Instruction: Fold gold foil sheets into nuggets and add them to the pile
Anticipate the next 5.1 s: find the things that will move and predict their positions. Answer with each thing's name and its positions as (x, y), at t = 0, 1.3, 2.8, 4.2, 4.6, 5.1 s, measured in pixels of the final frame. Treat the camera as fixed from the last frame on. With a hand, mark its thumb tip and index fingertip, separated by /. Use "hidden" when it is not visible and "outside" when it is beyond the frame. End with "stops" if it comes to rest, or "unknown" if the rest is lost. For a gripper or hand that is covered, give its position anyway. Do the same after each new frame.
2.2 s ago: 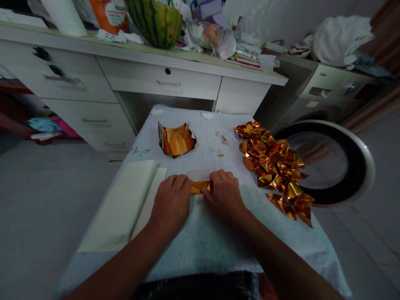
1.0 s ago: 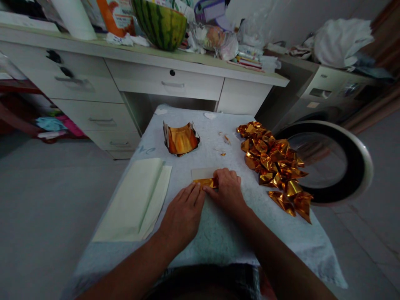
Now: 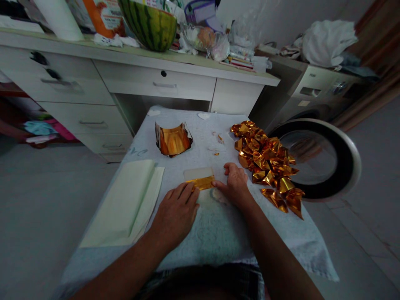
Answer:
left hand: (196, 203)/(200, 190) (192, 188)/(199, 186) (195, 181)/(199, 180) (193, 184)/(198, 183) (190, 187)/(195, 187) (197, 190)/(199, 193)
right hand: (216, 180)/(223, 168) (212, 187)/(207, 185) (216, 184)/(213, 183) (213, 187)/(208, 186) (209, 193)/(204, 193) (205, 190)/(205, 191)

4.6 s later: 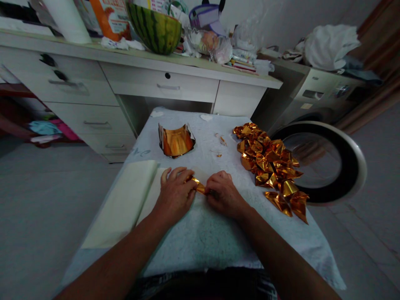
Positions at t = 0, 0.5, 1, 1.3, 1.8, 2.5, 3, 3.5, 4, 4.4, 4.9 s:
right hand: (211, 195)/(206, 195) (207, 192)/(208, 192) (207, 190)/(208, 192) (206, 190)/(208, 192) (206, 189)/(208, 191) (206, 190)/(208, 187) (207, 189)/(206, 187) (202, 189)/(207, 186) (210, 190)/(208, 173) (214, 191)/(207, 171) (206, 192)/(209, 170)

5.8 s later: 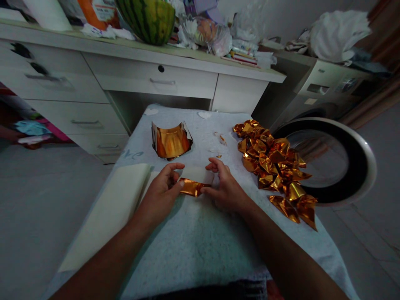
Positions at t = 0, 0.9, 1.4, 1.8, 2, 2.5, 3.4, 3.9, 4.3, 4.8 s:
gold foil sheet with white backing: (195, 182) (202, 172) (199, 180) (200, 187) stops
left hand: (185, 180)/(184, 167) (188, 193)/(190, 163) (185, 188)/(195, 178) (194, 199)/(200, 199) (196, 201)/(201, 203) (196, 203)/(206, 202) (201, 202)/(203, 202) (194, 203)/(196, 205) (194, 198)/(193, 203) (193, 197)/(192, 201)
right hand: (202, 190)/(208, 160) (211, 172)/(219, 166) (207, 175)/(210, 175) (207, 182)/(205, 182) (206, 182)/(205, 184) (211, 191)/(204, 191) (205, 199)/(202, 199) (204, 198)/(203, 200) (204, 194)/(205, 198) (204, 193)/(205, 196)

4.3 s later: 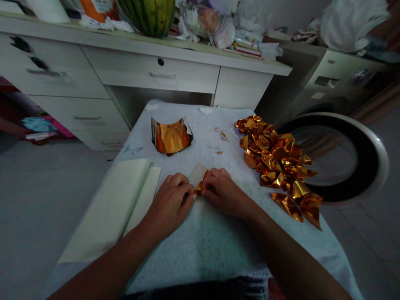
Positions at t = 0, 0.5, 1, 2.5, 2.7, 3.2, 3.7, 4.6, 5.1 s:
left hand: (194, 194)/(193, 200) (192, 193)/(192, 198) (192, 193)/(191, 199) (192, 194)/(201, 188) (192, 193)/(200, 189) (191, 194)/(200, 188) (191, 194)/(201, 188) (192, 194)/(202, 188) (196, 191)/(196, 177)
right hand: (204, 191)/(205, 194) (204, 190)/(205, 192) (205, 189)/(205, 192) (205, 190)/(207, 193) (207, 190)/(207, 193) (210, 189)/(204, 187) (205, 190)/(201, 180) (214, 186)/(207, 178) (207, 177)/(208, 169)

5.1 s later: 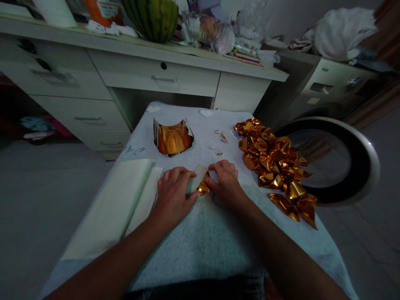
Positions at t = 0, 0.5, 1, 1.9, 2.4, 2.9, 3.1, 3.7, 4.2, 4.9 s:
gold foil sheet with white backing: (200, 182) (199, 178) (200, 175) (195, 171) (194, 181) (193, 185) stops
left hand: (196, 191)/(196, 177) (196, 191)/(192, 161) (187, 174)/(178, 161) (187, 175)/(189, 162) (186, 180)/(196, 171) (188, 184)/(196, 180) (189, 188)/(198, 181) (188, 191)/(192, 194) (191, 196)/(192, 197) (191, 197)/(190, 198)
right hand: (207, 178)/(208, 170) (208, 178)/(208, 171) (207, 182)/(212, 173) (205, 188)/(208, 163) (211, 194)/(196, 190) (199, 196)/(196, 199) (197, 194)/(195, 196) (194, 193)/(197, 193) (195, 191)/(198, 193) (195, 190)/(198, 190)

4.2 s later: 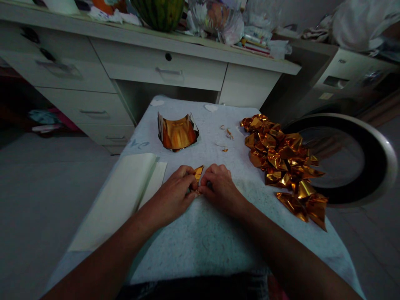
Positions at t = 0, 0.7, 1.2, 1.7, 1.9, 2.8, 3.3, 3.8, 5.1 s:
gold foil sheet with white backing: (199, 181) (199, 181) (199, 181) (200, 181) (201, 181) (203, 182) (205, 179) (206, 176) (199, 182)
left hand: (196, 192)/(197, 193) (196, 193)/(195, 194) (196, 192)/(200, 192) (198, 192)/(200, 191) (197, 192)/(200, 192) (193, 195)/(201, 194) (196, 192)/(199, 182) (195, 177)/(196, 175) (190, 177)/(198, 179)
right hand: (200, 187)/(202, 189) (199, 187)/(203, 186) (205, 189)/(203, 189) (202, 189)/(203, 184) (207, 187)/(206, 174) (205, 169)/(200, 167) (213, 168)/(211, 171) (217, 173)/(216, 164) (210, 197)/(201, 191)

